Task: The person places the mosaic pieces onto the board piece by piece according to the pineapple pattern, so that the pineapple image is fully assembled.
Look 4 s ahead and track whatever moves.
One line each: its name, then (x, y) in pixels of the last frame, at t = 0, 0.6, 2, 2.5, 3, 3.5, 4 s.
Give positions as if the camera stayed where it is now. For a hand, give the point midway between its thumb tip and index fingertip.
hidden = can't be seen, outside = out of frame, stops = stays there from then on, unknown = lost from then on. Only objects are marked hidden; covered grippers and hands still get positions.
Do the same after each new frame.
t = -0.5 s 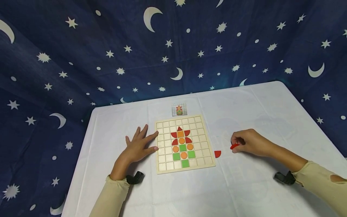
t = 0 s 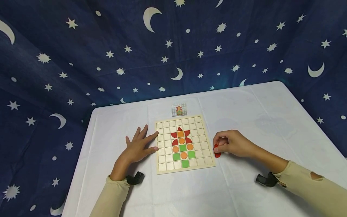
red quarter-circle mosaic piece: (216, 146) (194, 159) (192, 163) (192, 163) (192, 163) (192, 163) hidden
red quarter-circle mosaic piece: (217, 155) (217, 155) (217, 155) (217, 155) (212, 149) (182, 160) (177, 164)
right hand: (216, 151) (198, 161) (206, 152) (218, 155) (212, 154) (184, 160) (179, 166)

